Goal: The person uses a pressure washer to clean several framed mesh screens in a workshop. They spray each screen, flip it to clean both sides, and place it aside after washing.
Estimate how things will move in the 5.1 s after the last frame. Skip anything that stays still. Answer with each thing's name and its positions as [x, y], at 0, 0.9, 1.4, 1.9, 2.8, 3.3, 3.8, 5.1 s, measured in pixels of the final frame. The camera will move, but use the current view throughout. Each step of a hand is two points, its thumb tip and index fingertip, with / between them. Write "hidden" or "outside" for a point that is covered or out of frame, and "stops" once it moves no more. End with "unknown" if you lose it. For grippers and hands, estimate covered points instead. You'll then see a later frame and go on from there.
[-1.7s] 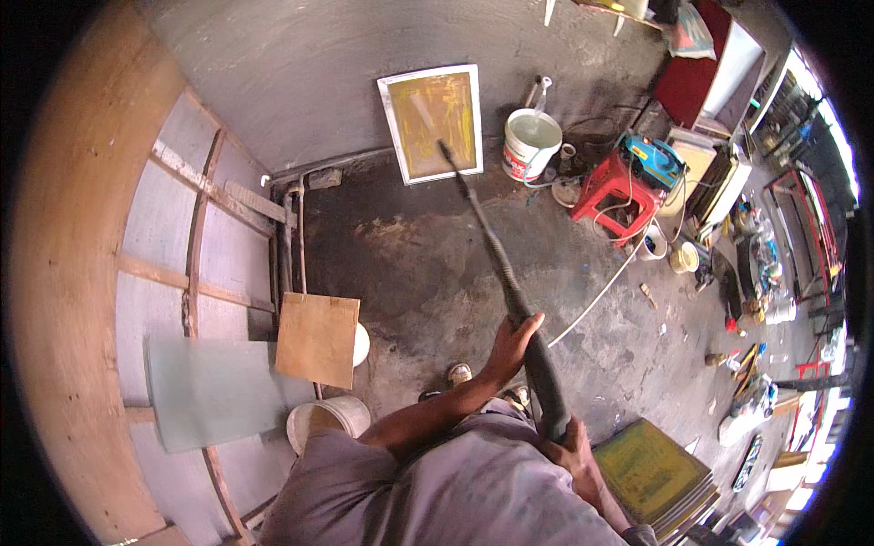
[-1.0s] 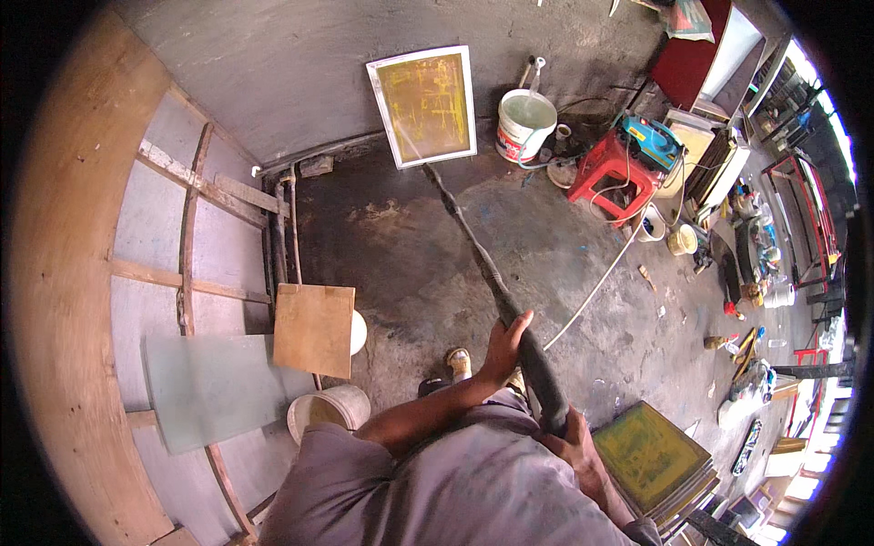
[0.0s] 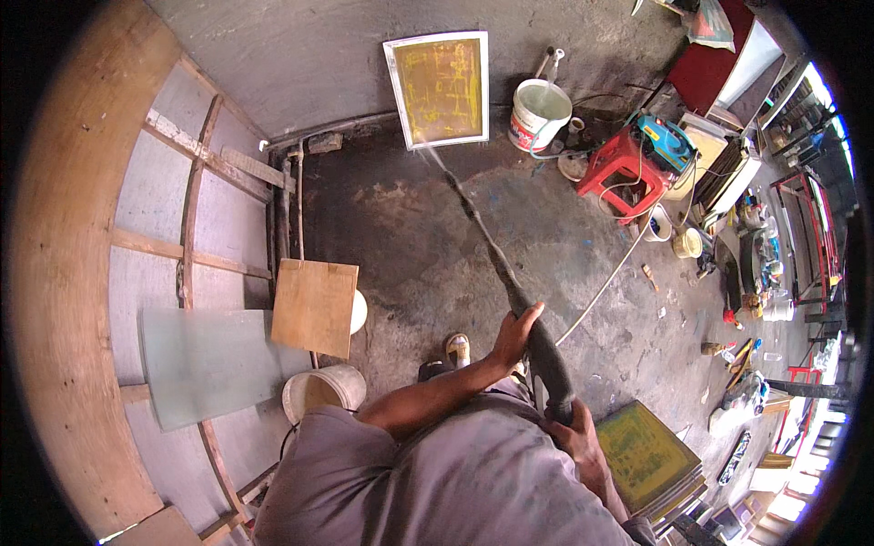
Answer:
black pressure washer spray gun: [511, 283] [518, 281] [535, 264] [570, 203] [622, 128] [625, 111] [629, 104] [637, 95]
left hand: [540, 311]/[543, 320] [542, 322]/[541, 314] [557, 307]/[559, 289] [604, 200]/[598, 216] [565, 77]/[555, 79] [560, 66]/[559, 63] [559, 65]/[565, 61] [571, 197]/[567, 201]
right hand: [543, 424]/[552, 409] [538, 431]/[558, 406] [558, 407]/[572, 383] [637, 273]/[645, 274] [661, 140]/[662, 143] [657, 113]/[659, 117] [662, 101]/[660, 100] [677, 102]/[673, 105]

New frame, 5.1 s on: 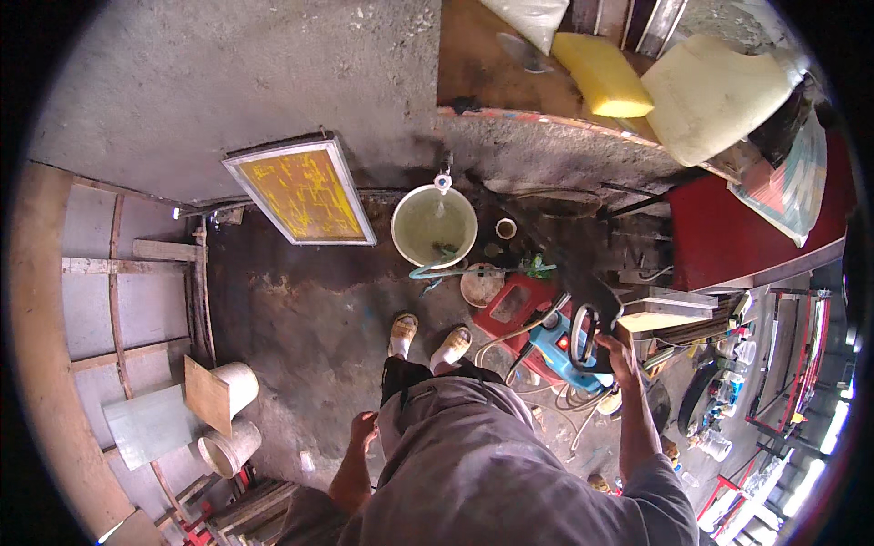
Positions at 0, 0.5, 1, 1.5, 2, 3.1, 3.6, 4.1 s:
black pressure washer spray gun: [563, 263] [551, 277] [546, 298] [534, 271] [533, 267] [515, 279] stops
metal-framed screen with patterned yellow mesh: [303, 195] [303, 195] [303, 195] [303, 195] [303, 195] [303, 195] [307, 192] [304, 229]
left hand: [376, 415]/[376, 413] [357, 402]/[358, 401] [346, 406]/[347, 404] [344, 405]/[341, 400] [343, 383]/[342, 380] [294, 279]/[285, 269] [299, 146]/[305, 156] [291, 208]/[277, 195]
right hand: [599, 341]/[598, 329] [591, 356]/[590, 339] [596, 395]/[592, 379] [572, 334]/[574, 324] [571, 327]/[581, 320] [595, 359]/[616, 357] [479, 536]/[485, 531] [438, 512]/[441, 515]

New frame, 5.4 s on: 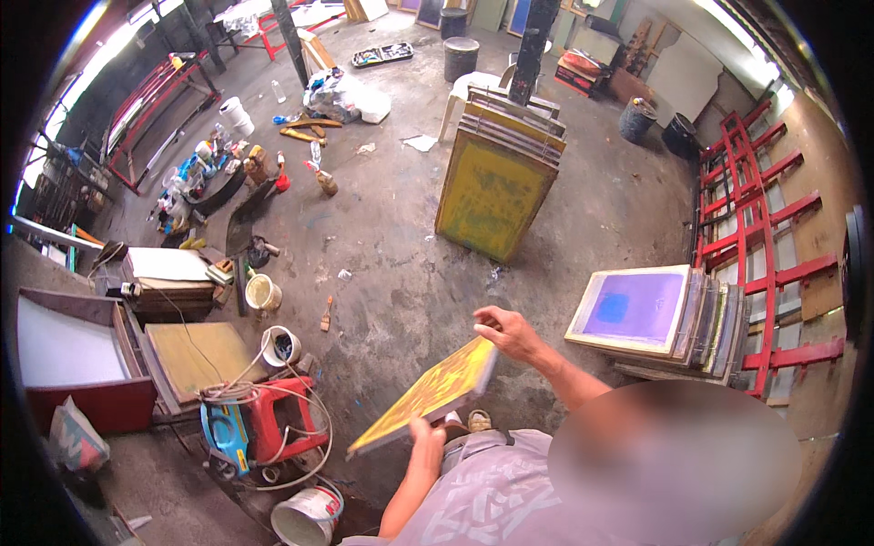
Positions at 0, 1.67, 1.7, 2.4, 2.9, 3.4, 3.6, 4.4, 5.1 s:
metal-framed screen with patterned yellow mesh: [430, 393] [483, 224] [483, 223] [493, 215] [511, 212] stops
wood-framed screen with pale yellow mesh: [202, 358] [202, 358] [202, 358] [202, 358] [202, 358] [202, 358] [202, 358] [195, 354] [166, 346]
left hand: [419, 406]/[424, 401] [401, 416]/[404, 426] [400, 413]/[404, 422] [391, 418]/[396, 426] [383, 419]/[391, 425] [346, 411]/[354, 410] [417, 380]/[421, 371] [327, 221]/[337, 218] [341, 251]/[346, 244]
right hand: [479, 328]/[479, 317] [508, 196]/[510, 192] [511, 194]/[512, 191] [520, 174]/[525, 170] [471, 194]/[477, 189] [234, 292]/[234, 289] [182, 326]/[178, 324] [173, 349]/[163, 359] [135, 324]/[127, 327]

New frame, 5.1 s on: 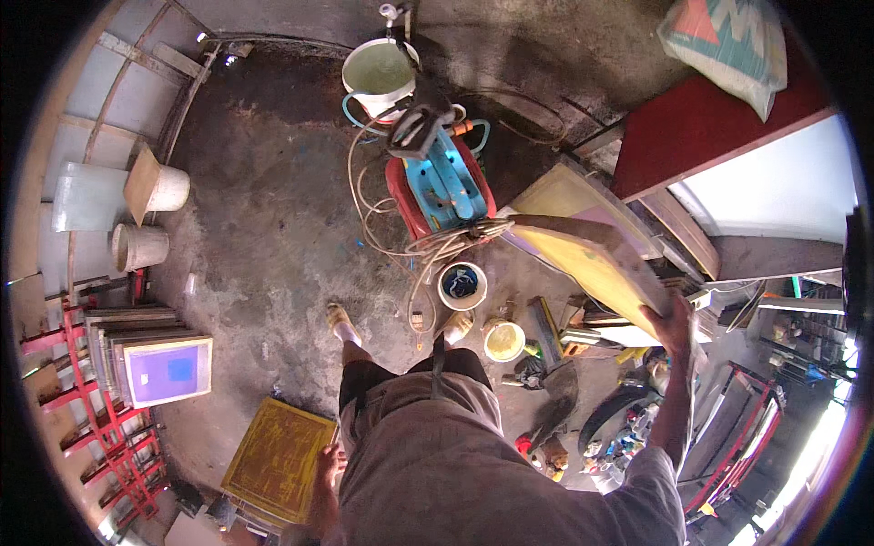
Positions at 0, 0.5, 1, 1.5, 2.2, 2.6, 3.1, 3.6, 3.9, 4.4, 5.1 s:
black pressure washer spray gun: [426, 93] [426, 93] [426, 93] [426, 93] [426, 93] [426, 93] [426, 93] [454, 127] [439, 110] [306, 107] [175, 213]
wood-framed screen with pale yellow mesh: [594, 270] [467, 136] outside [231, 88] [289, 56] [302, 47] [309, 34] stops
left hand: [339, 442]/[342, 446] [242, 359]/[247, 360] [225, 321]/[231, 324] [237, 324]/[246, 328] [182, 289]/[190, 296] [169, 247]/[175, 257] [153, 211]/[158, 221] [138, 166]/[141, 172] [135, 184]/[138, 189] [146, 141]/[157, 141] [175, 232]/[184, 241]

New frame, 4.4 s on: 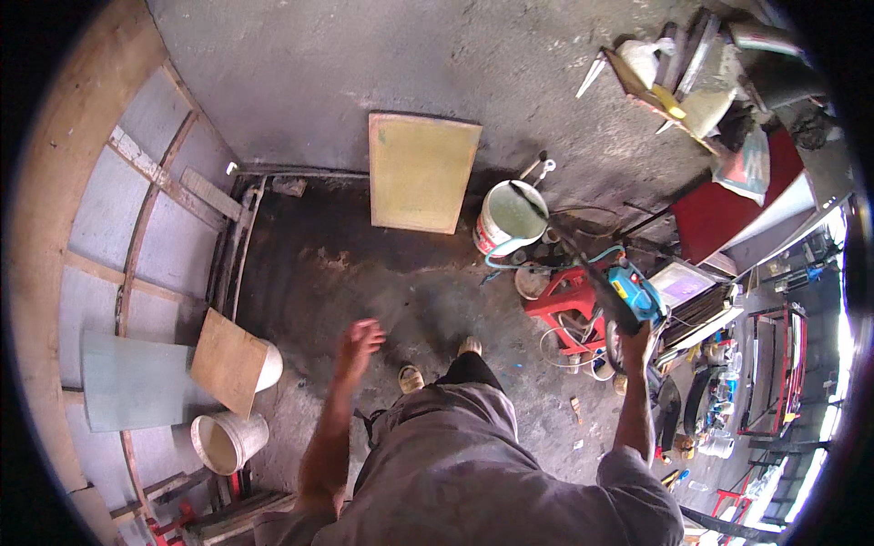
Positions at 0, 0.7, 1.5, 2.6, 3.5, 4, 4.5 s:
black pressure washer spray gun: [591, 273] [492, 431] [427, 449] [369, 397] [418, 409] [409, 411] [412, 417]
left hand: [372, 325]/[375, 321] [499, 416]/[497, 421] [454, 442]/[456, 442] [411, 399]/[416, 408] [441, 418]/[440, 417] [439, 421]/[438, 423] [441, 424]/[438, 424]
right hand: [619, 327]/[636, 317] [507, 504]/[518, 489] [449, 513]/[458, 507] [408, 487]/[418, 484] [417, 495]/[426, 493] [416, 500]/[425, 497] [411, 499]/[420, 499]

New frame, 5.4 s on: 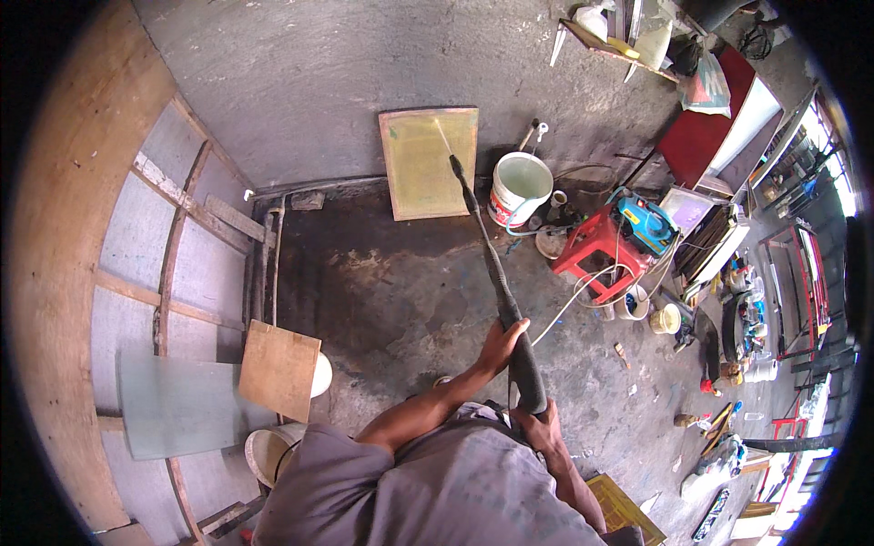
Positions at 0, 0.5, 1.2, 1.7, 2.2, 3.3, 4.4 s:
black pressure washer spray gun: [503, 289] [502, 289] [507, 291] [520, 292] [487, 292] [487, 292] [495, 293]
left hand: [524, 319]/[521, 325] [525, 321]/[521, 328] [526, 321]/[521, 325] [538, 321]/[532, 329] [504, 318]/[506, 329] [506, 318]/[506, 329] [514, 319]/[513, 329]
right hand: [515, 413]/[522, 412] [512, 412]/[520, 413] [511, 414]/[519, 412] [512, 412]/[518, 411] [505, 413]/[507, 401] [506, 409]/[513, 405] [506, 411]/[516, 408]

